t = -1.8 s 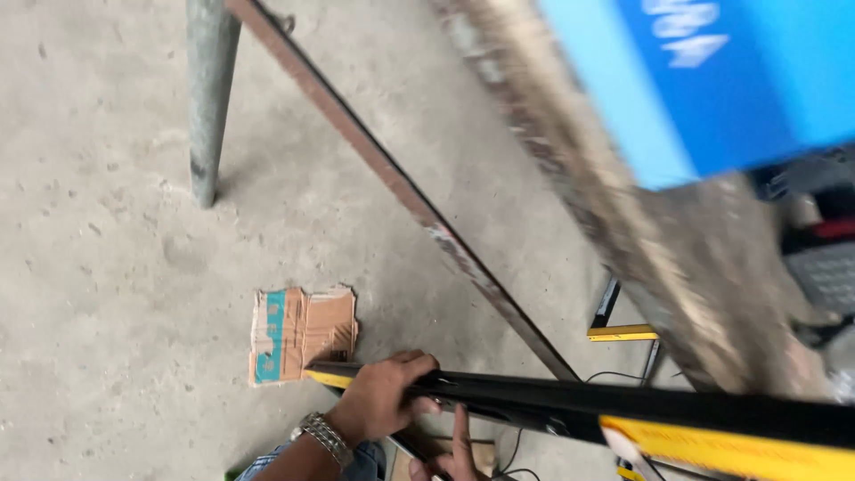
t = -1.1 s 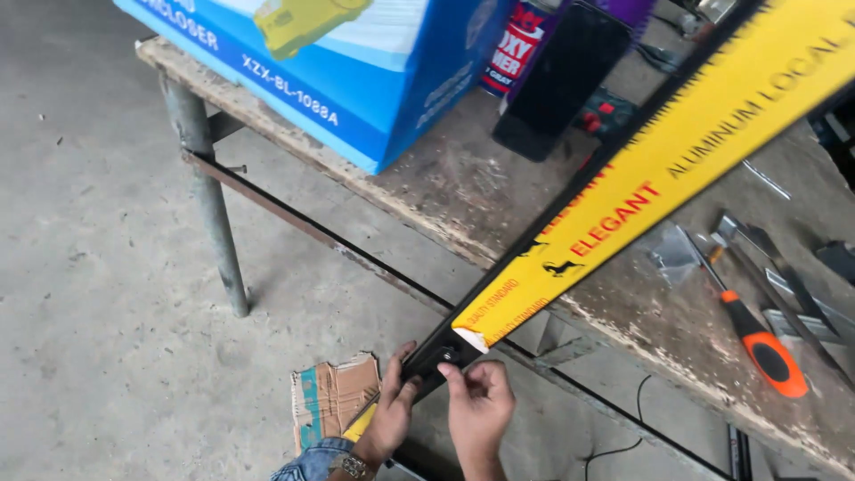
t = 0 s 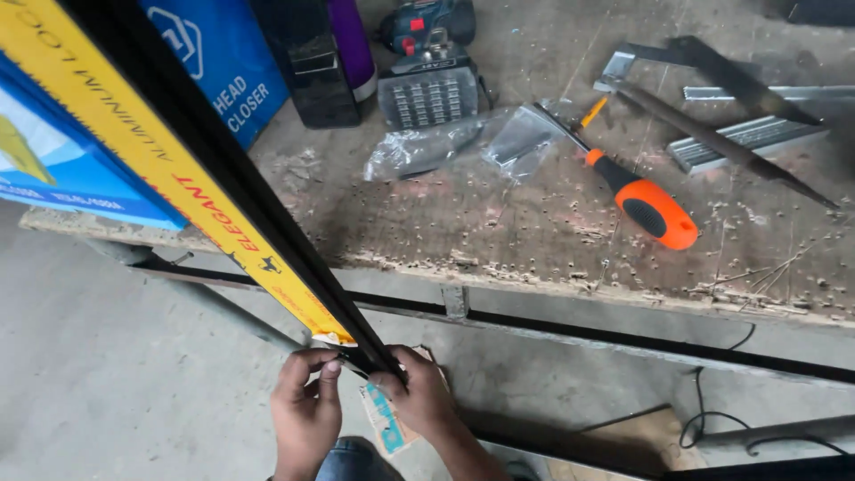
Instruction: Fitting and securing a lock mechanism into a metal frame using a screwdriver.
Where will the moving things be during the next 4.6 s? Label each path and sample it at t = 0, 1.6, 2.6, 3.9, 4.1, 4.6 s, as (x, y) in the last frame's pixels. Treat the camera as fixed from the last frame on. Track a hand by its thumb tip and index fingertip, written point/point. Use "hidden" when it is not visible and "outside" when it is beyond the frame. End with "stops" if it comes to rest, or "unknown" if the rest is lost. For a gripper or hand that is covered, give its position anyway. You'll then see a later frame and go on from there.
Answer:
black aluminum frame with yellow film: (274, 261) (495, 201) (470, 242) (268, 238) (253, 239) (244, 239)
black lock mechanism: (347, 359) (398, 348) (418, 343) hidden hidden hidden
left hand: (335, 365)/(335, 359) (409, 381)/(380, 346) (387, 360)/(388, 358) (360, 338)/(354, 335) (359, 337)/(357, 337) (373, 335)/(372, 336)
right hand: (374, 375)/(380, 358) (374, 396)/(368, 358) (376, 402)/(378, 364) (387, 339)/(396, 346) (392, 344)/(401, 343) (386, 342)/(393, 342)

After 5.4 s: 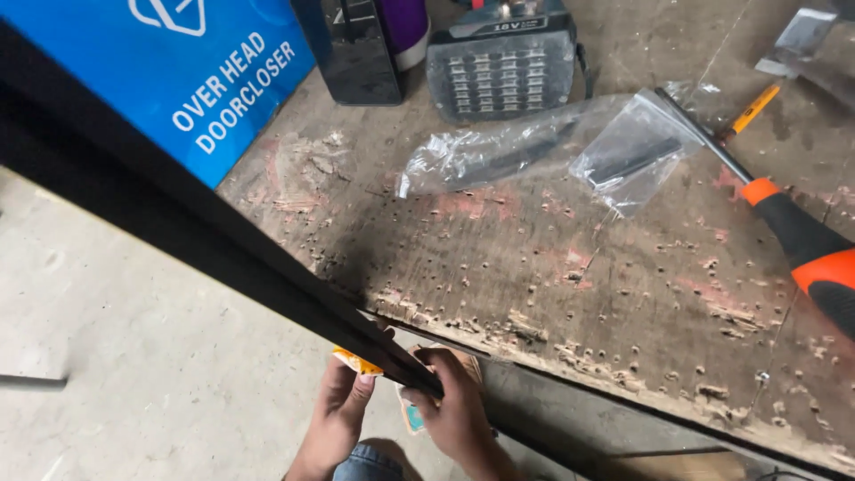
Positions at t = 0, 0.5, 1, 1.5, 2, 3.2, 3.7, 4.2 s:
black aluminum frame with yellow film: (214, 254) (345, 267) (357, 244) (355, 241) (346, 234) (401, 220) (497, 242) (516, 254)
black lock mechanism: hidden (378, 384) (364, 379) (366, 390) (371, 379) (417, 370) (461, 411) (460, 430)
left hand: (369, 374)/(372, 332) (362, 365)/(380, 325) (352, 391)/(352, 372) (361, 391)/(346, 368) (387, 388)/(367, 373) (444, 395)/(438, 357) (483, 440)/(474, 392) (470, 467)/(445, 395)
right hand: (410, 388)/(419, 360) (401, 412)/(423, 364) (402, 377)/(405, 363) (401, 378)/(407, 362) (400, 377)/(405, 362) outside unknown

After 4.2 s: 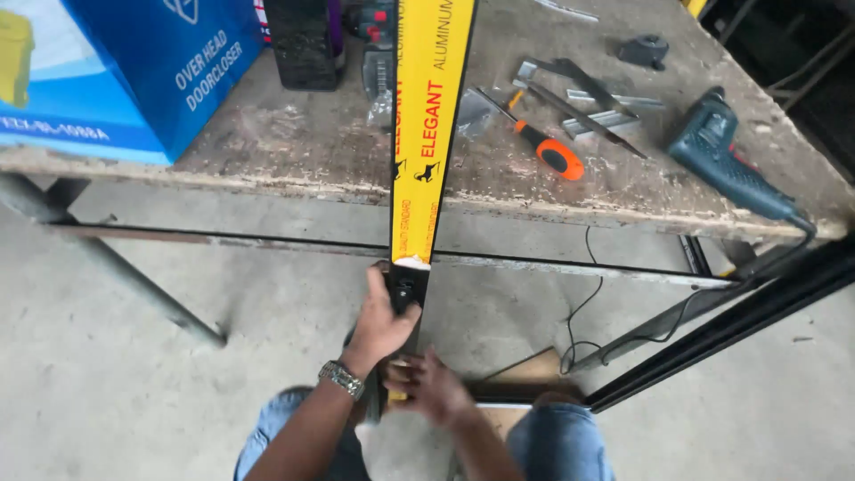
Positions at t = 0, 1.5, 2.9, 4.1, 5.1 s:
black aluminum frame with yellow film: (422, 171) (320, 193) (344, 181) stops
orange and black screwdriver: (540, 142) (540, 142) (465, 367) (470, 358) (428, 364)
left hand: (413, 311)/(387, 278) (411, 315)/(408, 305) (419, 302)/(426, 286) (416, 303)/(403, 275) (410, 302)/(400, 273)
right hand: (437, 357)/(404, 366) (412, 328)/(403, 318) (485, 375)/(480, 355) (481, 375)/(479, 342) (440, 369)/(437, 344)

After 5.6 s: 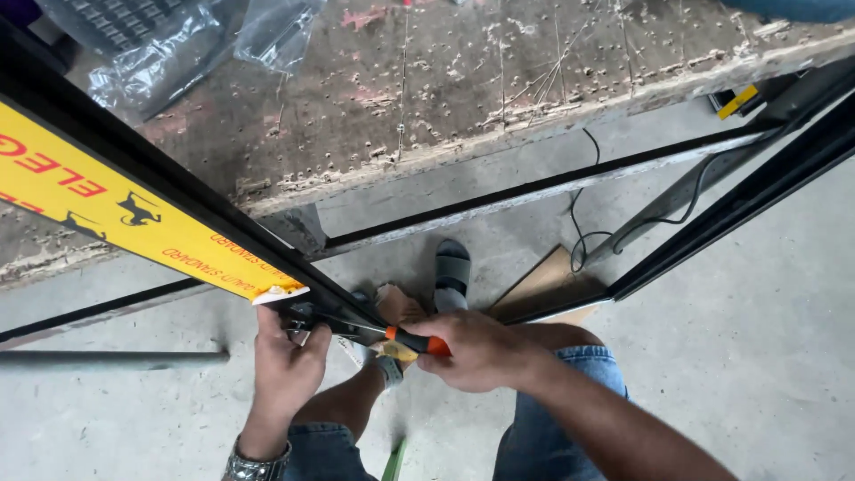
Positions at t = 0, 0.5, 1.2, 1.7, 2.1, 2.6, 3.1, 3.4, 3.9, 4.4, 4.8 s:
black aluminum frame with yellow film: (140, 210) (128, 218) (107, 284) (153, 269) (158, 268) (164, 279) (108, 238) (149, 228) (158, 216) (158, 210) (111, 226)
black lock mechanism: (305, 321) (310, 325) (311, 342) (308, 326) (310, 326) (309, 329) (310, 323) (305, 323) (303, 319) (309, 320) (312, 327)
orange and black screwdriver: (407, 339) (409, 307) (449, 378) (435, 356) (428, 318) (425, 303) (424, 335) (424, 351) (413, 376) (451, 350) (440, 370)
left hand: (324, 327)/(295, 286) (324, 328)/(301, 303) (342, 342)/(302, 295) (339, 324)/(336, 319) (339, 325)/(330, 319) (336, 331)/(337, 330) (338, 323)/(307, 294) (304, 334)/(269, 286) (302, 326)/(264, 277) (343, 321)/(287, 283) (339, 331)/(298, 328)
right hand: (417, 363)/(401, 337) (412, 323)/(413, 316) (449, 392)/(450, 390) (439, 361)/(425, 340) (433, 319)/(423, 307) (422, 310)/(424, 297) (423, 339)/(432, 329) (419, 358)/(426, 356) (403, 375)/(421, 386) (437, 360)/(456, 362) (433, 377)/(445, 382)

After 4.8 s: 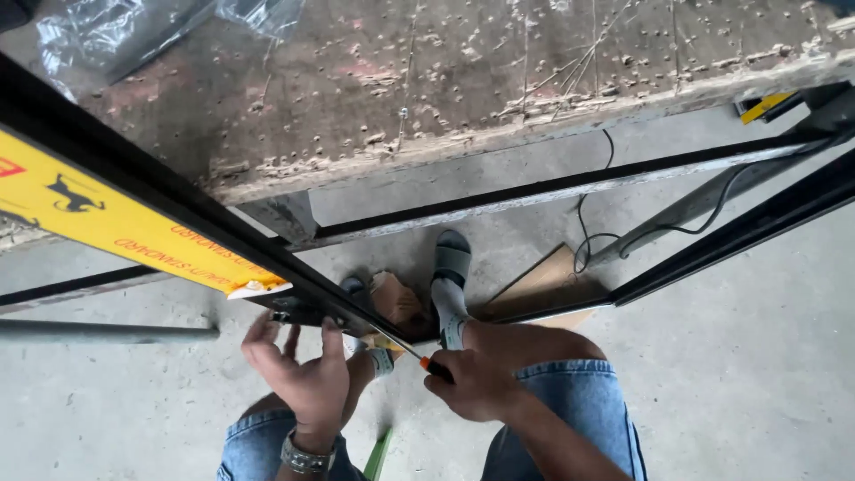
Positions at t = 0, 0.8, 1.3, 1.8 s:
black aluminum frame with yellow film: (80, 196) (223, 162) (275, 132) (336, 116)
black lock mechanism: (301, 317) (290, 310) (267, 324) (304, 302)
orange and black screwdriver: (434, 369) (376, 364) (353, 346) (673, 216)
left hand: (329, 323)/(285, 317) (310, 323)/(278, 320) (270, 326)/(266, 280) (296, 296)/(284, 267)
right hand: (426, 376)/(439, 381) (367, 383)/(370, 353) (350, 357)/(347, 342) (641, 259)/(618, 199)

